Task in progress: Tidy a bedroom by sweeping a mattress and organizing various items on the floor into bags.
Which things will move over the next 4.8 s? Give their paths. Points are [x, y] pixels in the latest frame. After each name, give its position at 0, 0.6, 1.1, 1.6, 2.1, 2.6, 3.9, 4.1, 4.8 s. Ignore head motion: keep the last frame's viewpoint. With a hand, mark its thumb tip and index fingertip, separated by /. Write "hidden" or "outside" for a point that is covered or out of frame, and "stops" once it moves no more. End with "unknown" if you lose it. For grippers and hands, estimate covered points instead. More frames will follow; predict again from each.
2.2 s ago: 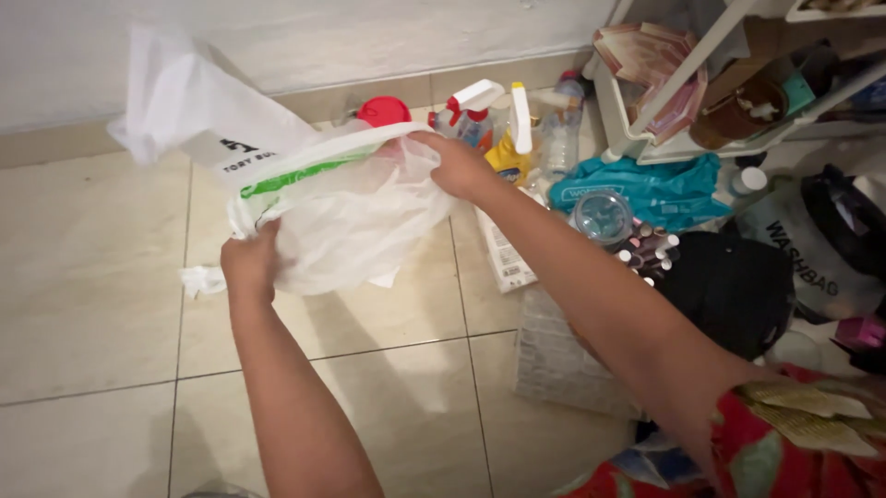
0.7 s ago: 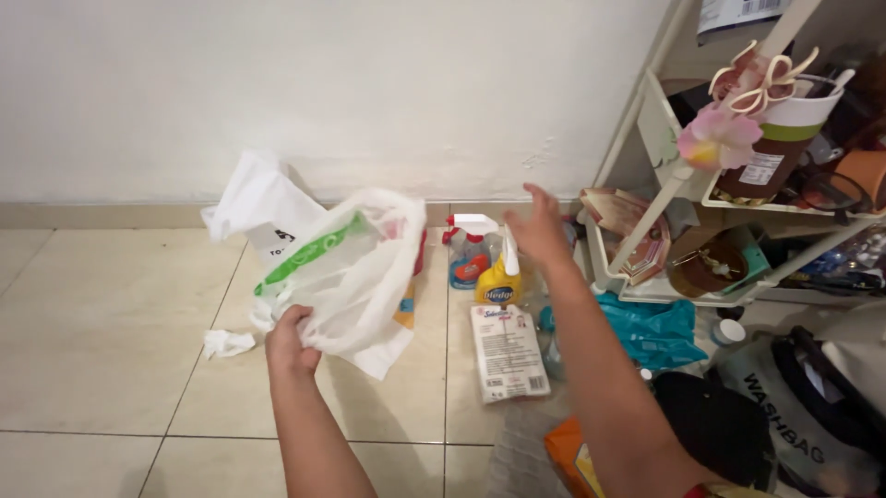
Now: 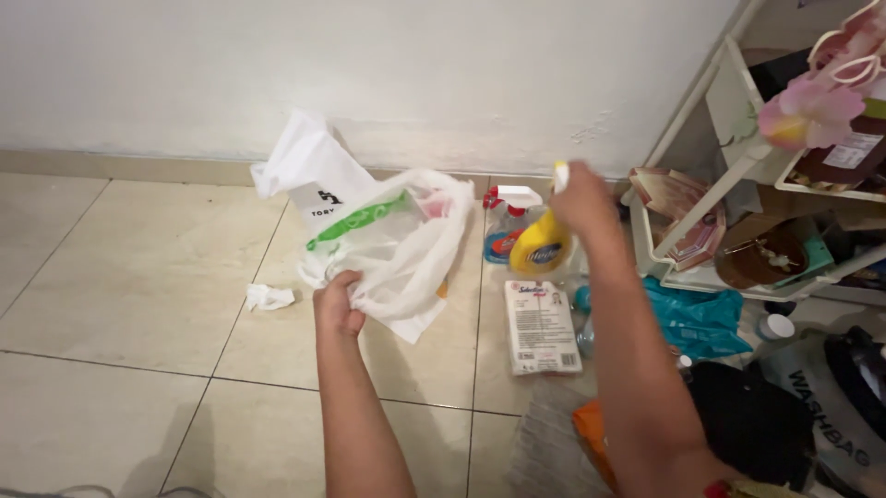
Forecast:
white plastic bag with green print: [392, 249] [436, 278] [428, 300] [418, 286] [417, 285] [417, 288] [413, 316] [422, 308] [421, 302]
yellow spray bottle: [543, 238] [453, 228] [454, 296] [453, 274] stops
blue spray bottle with red and white trigger: [504, 230] [504, 230] [504, 230] [504, 230] [500, 224] [494, 209] [426, 320] [423, 307] [412, 302]
left hand: [358, 275]/[352, 259] [400, 289]/[398, 279] [393, 278]/[398, 285] [366, 267]/[376, 273] [362, 270]/[370, 275] [364, 274]/[372, 282] [401, 302]/[394, 305] [404, 317]/[399, 308] [375, 309]/[373, 315]
right hand: [554, 193]/[566, 173] [484, 186]/[498, 155] [454, 269]/[450, 233] [459, 232]/[458, 204] [503, 217]/[508, 197] [497, 202]/[505, 177] [417, 285]/[431, 261] [419, 277]/[431, 254] [559, 209]/[582, 182]

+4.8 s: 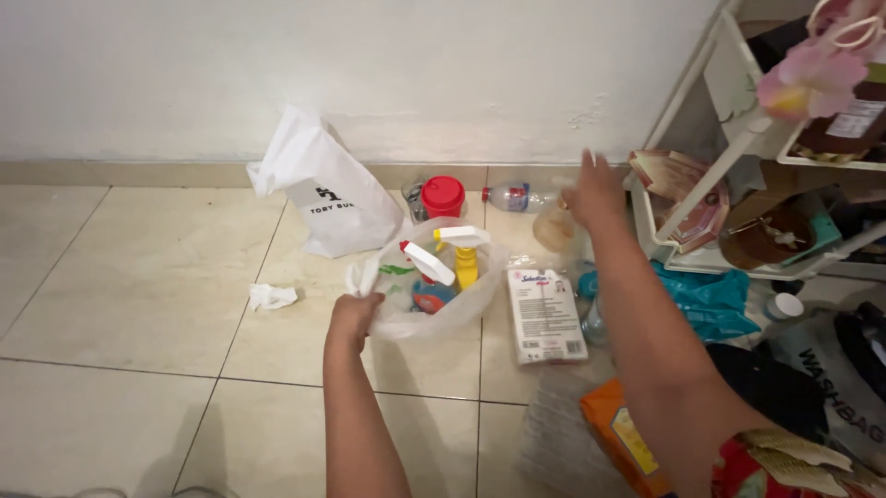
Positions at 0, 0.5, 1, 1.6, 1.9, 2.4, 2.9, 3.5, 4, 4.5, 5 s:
white plastic bag with green print: [426, 288] [423, 283] [417, 284] [399, 288] [402, 284] [394, 285] [414, 280] [425, 281] [430, 280] [451, 287] [451, 287]
clear amber spray bottle: [555, 225] [527, 205] [375, 218] [403, 260] stops
white cotton pad packet: [545, 314] [545, 314] [545, 314] [545, 314] [545, 314] [545, 314] [545, 314] [523, 302] [516, 242] [358, 204] [395, 209]
left hand: [381, 295]/[379, 303] [374, 266]/[381, 295] [356, 266]/[369, 285] [366, 274]/[370, 298] [365, 271]/[369, 294] [360, 269]/[360, 293] [380, 259]/[384, 280] [379, 264]/[377, 281] [377, 260]/[362, 272] [347, 205]/[305, 176] [373, 192]/[362, 188]
right hand: [562, 187]/[584, 159] [534, 160]/[552, 164] [420, 153]/[437, 145] [405, 263]/[388, 254] [401, 259]/[381, 238] [403, 237]/[412, 192] [412, 225]/[421, 191] [513, 277]/[562, 255] [522, 213]/[531, 213] [390, 181]/[395, 171] [383, 203]/[400, 166]

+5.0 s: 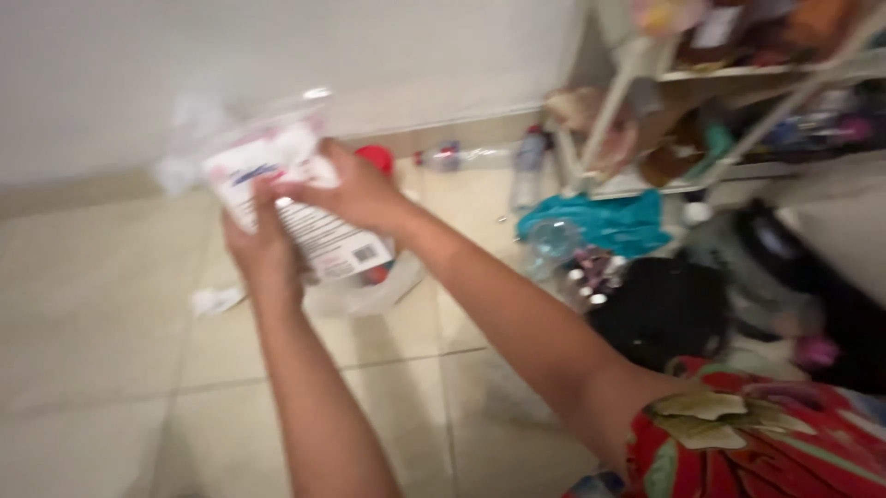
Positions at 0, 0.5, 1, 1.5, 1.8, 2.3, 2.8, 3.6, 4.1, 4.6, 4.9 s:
white plastic bag with green print: [363, 288] [363, 288] [363, 288] [363, 288] [363, 288] [360, 211] [356, 218] [338, 282] [343, 299] [353, 274] [353, 274]
white cotton pad packet: [298, 194] [644, 167] [640, 127] [634, 106] [626, 100] [602, 114] stops
clear water bottle with red cap: [527, 167] [527, 167] [527, 167] [527, 167] [527, 167] [533, 151] [489, 124] [306, 259] [319, 266] [329, 272] [329, 272]
clear water bottle with red cap: [464, 158] [464, 158] [464, 158] [464, 158] [464, 158] [464, 158] [464, 158] [464, 158] [464, 158] [439, 153] [445, 155]
left hand: [270, 178]/[262, 175] [375, 153]/[389, 137] [337, 153]/[344, 142] [313, 161]/[318, 151] [327, 161]/[324, 152] [434, 227]/[421, 221] [426, 234]/[429, 230] [319, 307]/[310, 294] [330, 267]/[323, 264] [292, 257]/[269, 232] [308, 265]/[291, 232]
right hand: [280, 189]/[298, 145] [624, 161]/[631, 128] [646, 95]/[690, 79] [654, 81]/[682, 118] [617, 111]/[636, 128] [517, 166]/[540, 147] [473, 125]/[469, 133] [338, 291]/[335, 265] [342, 260]/[362, 271] [443, 162]/[435, 136] [453, 165]/[437, 140]

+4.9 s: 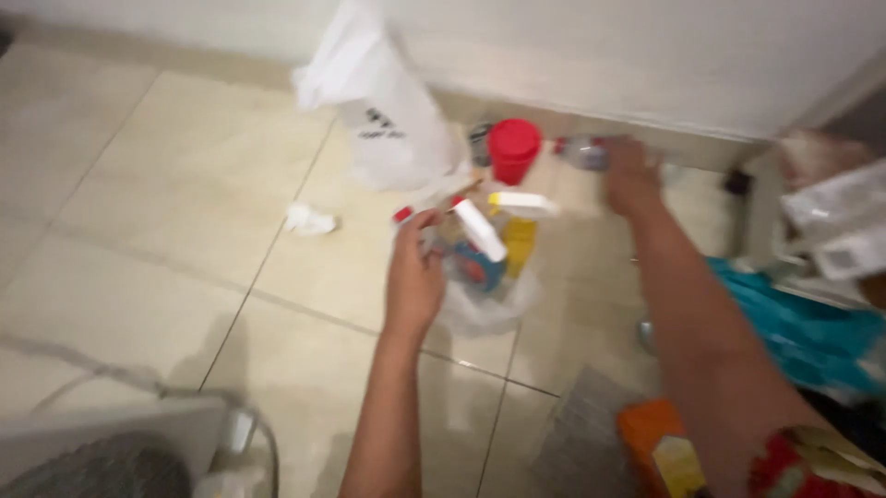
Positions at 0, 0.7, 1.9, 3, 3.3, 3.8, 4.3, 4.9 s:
white plastic bag with green print: [478, 277] [465, 275] [483, 328] [473, 315] stops
clear water bottle with red cap: [606, 156] [596, 77] hidden [440, 285] stops
orange wipes pack: [664, 450] [664, 450] [664, 450] [664, 450] [664, 450] [664, 450] [664, 450] [624, 384]
clear compartment jewelry box: [581, 440] [581, 440] [581, 440] [581, 440] [581, 440] [628, 465] [590, 381] outside
left hand: [431, 254]/[427, 212] [423, 258]/[372, 241] [452, 241]/[451, 241] [497, 231]/[482, 205] [624, 306]/[636, 294] [617, 427]/[579, 389] [561, 327]/[531, 300] [643, 388]/[593, 351]
right hand: [615, 174]/[610, 139] [570, 92]/[621, 51] [489, 293]/[494, 293] [621, 265]/[622, 263] [620, 263]/[625, 261] [626, 300]/[636, 294] [603, 277]/[603, 276] [604, 284]/[604, 277]

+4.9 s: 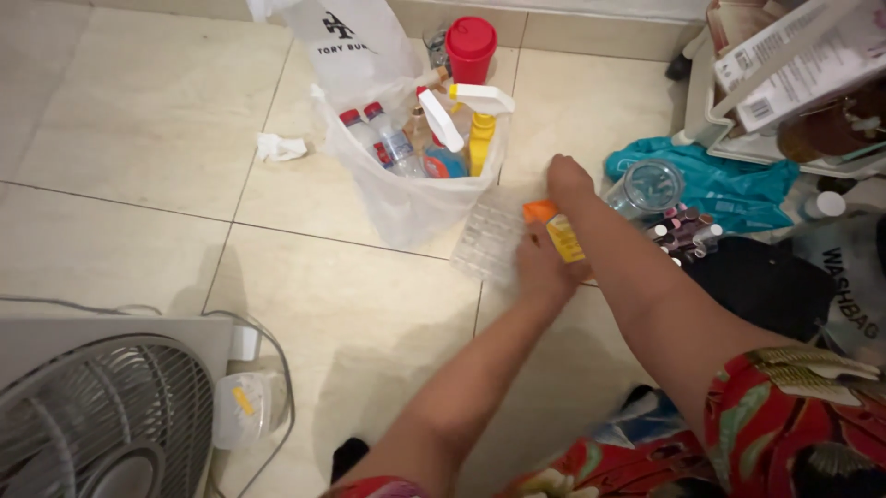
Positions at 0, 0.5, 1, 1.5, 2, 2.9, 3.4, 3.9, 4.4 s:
orange wipes pack: [558, 232] [530, 262] [400, 300] [353, 337] stops
clear compartment jewelry box: [501, 242] [501, 242] [505, 252] [509, 249] [502, 243] hidden hidden [545, 236] [646, 279]
left hand: [586, 253]/[541, 227] [498, 257]/[508, 241] [387, 268]/[383, 268] [479, 231]/[456, 247] [460, 212]/[462, 217] [441, 142]/[452, 125] [393, 125]/[452, 94] [379, 129]/[459, 75] [372, 130]/[464, 81]
right hand: [557, 177]/[557, 170] [548, 124]/[542, 106] [516, 216]/[528, 213] [528, 237]/[562, 217] [527, 211]/[571, 210] [628, 263]/[643, 119] [668, 182]/[684, 90] [809, 99]/[757, 115] outside/[854, 47]

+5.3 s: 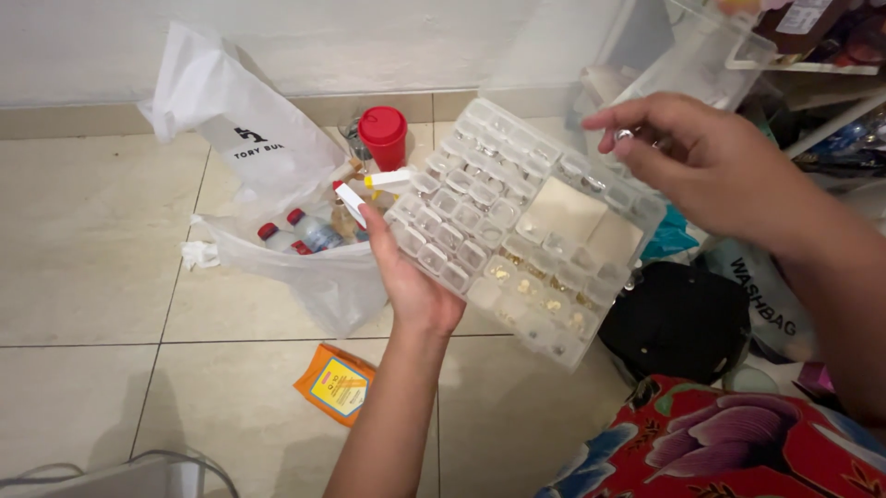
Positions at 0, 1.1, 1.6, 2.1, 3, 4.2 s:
clear compartment jewelry box: [523, 228] [477, 205] [467, 205] [460, 199] [458, 194] [478, 248]
small silver earring: [623, 136] [521, 185] [548, 187] [537, 180] [537, 180] hidden
left hand: [359, 207]/[435, 168] [319, 218]/[373, 162] [315, 220]/[372, 162] [306, 219]/[367, 159] [278, 213]/[352, 149] [426, 268]/[416, 255]
right hand: [616, 155]/[590, 129] [563, 179]/[532, 159] [568, 192]/[550, 177] [594, 149]/[580, 142] [616, 113]/[609, 48] [536, 282]/[530, 271]

